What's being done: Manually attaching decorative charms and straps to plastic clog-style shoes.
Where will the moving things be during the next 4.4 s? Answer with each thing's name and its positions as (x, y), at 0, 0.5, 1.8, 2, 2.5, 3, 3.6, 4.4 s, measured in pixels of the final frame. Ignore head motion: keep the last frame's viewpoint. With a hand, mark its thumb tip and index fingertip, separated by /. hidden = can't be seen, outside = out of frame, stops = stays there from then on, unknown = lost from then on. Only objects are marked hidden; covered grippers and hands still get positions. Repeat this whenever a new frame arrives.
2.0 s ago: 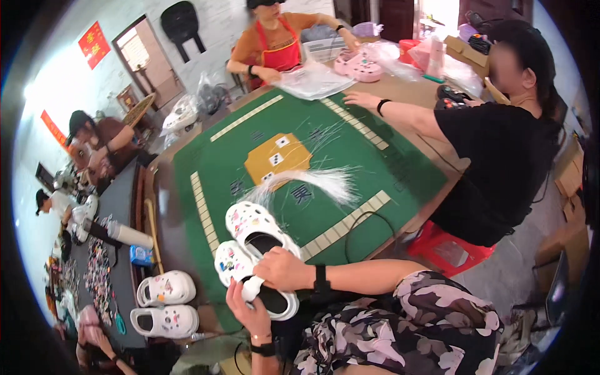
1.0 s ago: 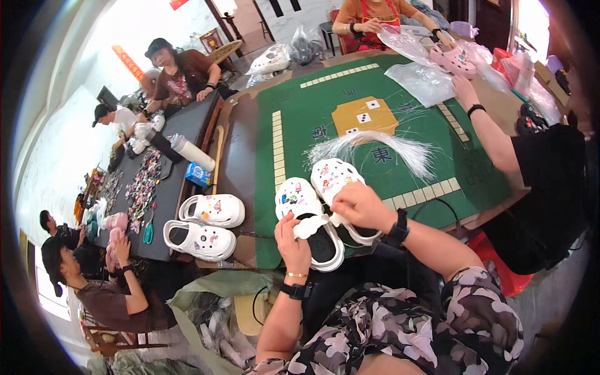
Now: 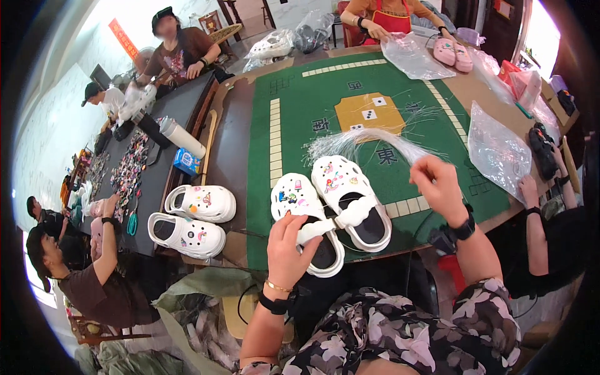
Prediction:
thin clear plastic tie: (412, 171) (383, 254) (349, 272) (335, 233) (350, 213) (367, 194) (337, 200) (331, 209)
left hand: (312, 237)/(304, 219) (283, 244)/(278, 232) (297, 208)/(300, 205) (318, 201)/(321, 201) (346, 194)/(352, 199) (347, 194)/(355, 200) (330, 202)/(331, 197) (323, 212)/(329, 220)
right hand: (415, 174)/(414, 175) (389, 256)/(390, 255) (361, 278)/(360, 274) (354, 269)/(351, 265) (354, 249)/(352, 245) (378, 195)/(377, 182) (350, 202)/(348, 197) (342, 211)/(339, 207)

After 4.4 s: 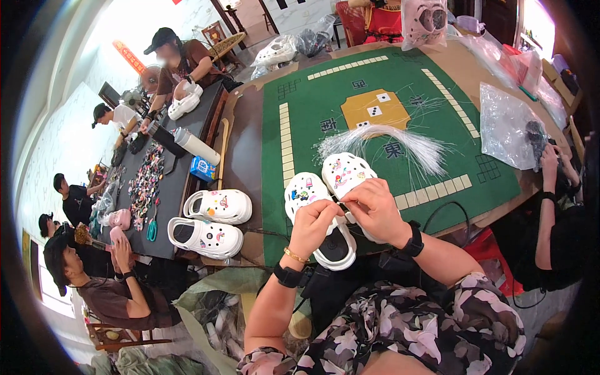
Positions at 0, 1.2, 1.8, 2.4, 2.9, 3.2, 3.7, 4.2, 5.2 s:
thin clear plastic tie: (339, 203) (336, 210) stops
left hand: (332, 207)/(339, 215) (326, 209)/(335, 222) (324, 215)/(317, 230) (320, 212)/(308, 229) (322, 213)/(308, 229) (322, 213)/(309, 229) (324, 212)/(314, 229) (320, 211)/(322, 226) (324, 219)/(330, 215)
right hand: (350, 204)/(347, 201) (346, 211)/(343, 208) (343, 214)/(339, 212) stops

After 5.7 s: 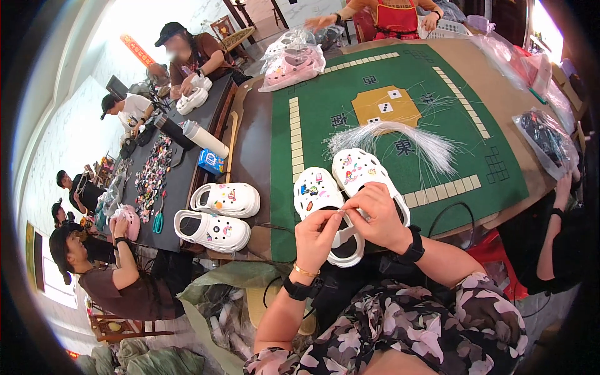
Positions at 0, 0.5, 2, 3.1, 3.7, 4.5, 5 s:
left hand: (337, 216)/(339, 215) (341, 219)/(345, 225) (340, 216)/(342, 220) (342, 216)/(342, 210) (342, 218)/(342, 214) (268, 214)/(263, 202) (220, 227)/(214, 215)
right hand: (351, 211)/(350, 209) (351, 216)/(350, 216) (352, 215)/(351, 214) (352, 214)/(353, 215) (352, 217)/(353, 216) (373, 204)/(367, 187) (378, 210)/(372, 180)

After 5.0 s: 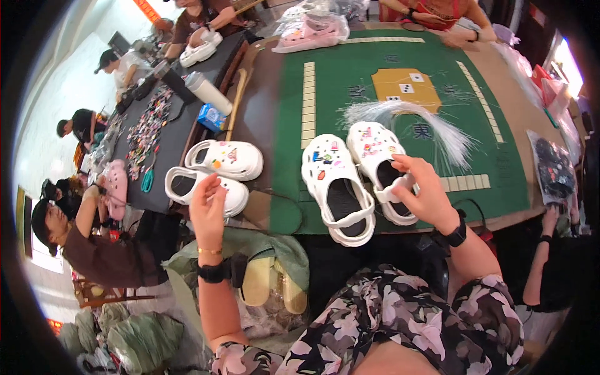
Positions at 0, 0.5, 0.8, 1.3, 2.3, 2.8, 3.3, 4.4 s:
white clog with blue and green charms: (337, 189) (340, 189) (343, 190) (469, 111) (482, 101) stops
white clog with pink and red charms: (382, 172) (387, 163) (385, 161) (480, 93) (507, 124) stops
white clog with black ring charm: (208, 191) (212, 191) (220, 193) (245, 199) (347, 182) (366, 186) (399, 182) (399, 178)
white clog with flamingo and orange charms: (225, 159) (225, 159) (228, 156) (261, 157) (356, 230) (339, 226) (349, 193) (343, 187)
left hand: (221, 187)/(215, 173) (200, 174)/(189, 166) (221, 165)/(206, 156) (241, 174)/(236, 167) (360, 224)/(358, 204) (361, 210)/(357, 211) (368, 207)/(379, 195) (385, 225)/(389, 216)
right hand: (398, 190)/(398, 158) (375, 217)/(373, 209) (383, 210)/(377, 204) (506, 94)/(501, 80) (432, 158)/(424, 137) (428, 195)/(419, 177) (440, 175)/(436, 165) (434, 170)/(435, 167)

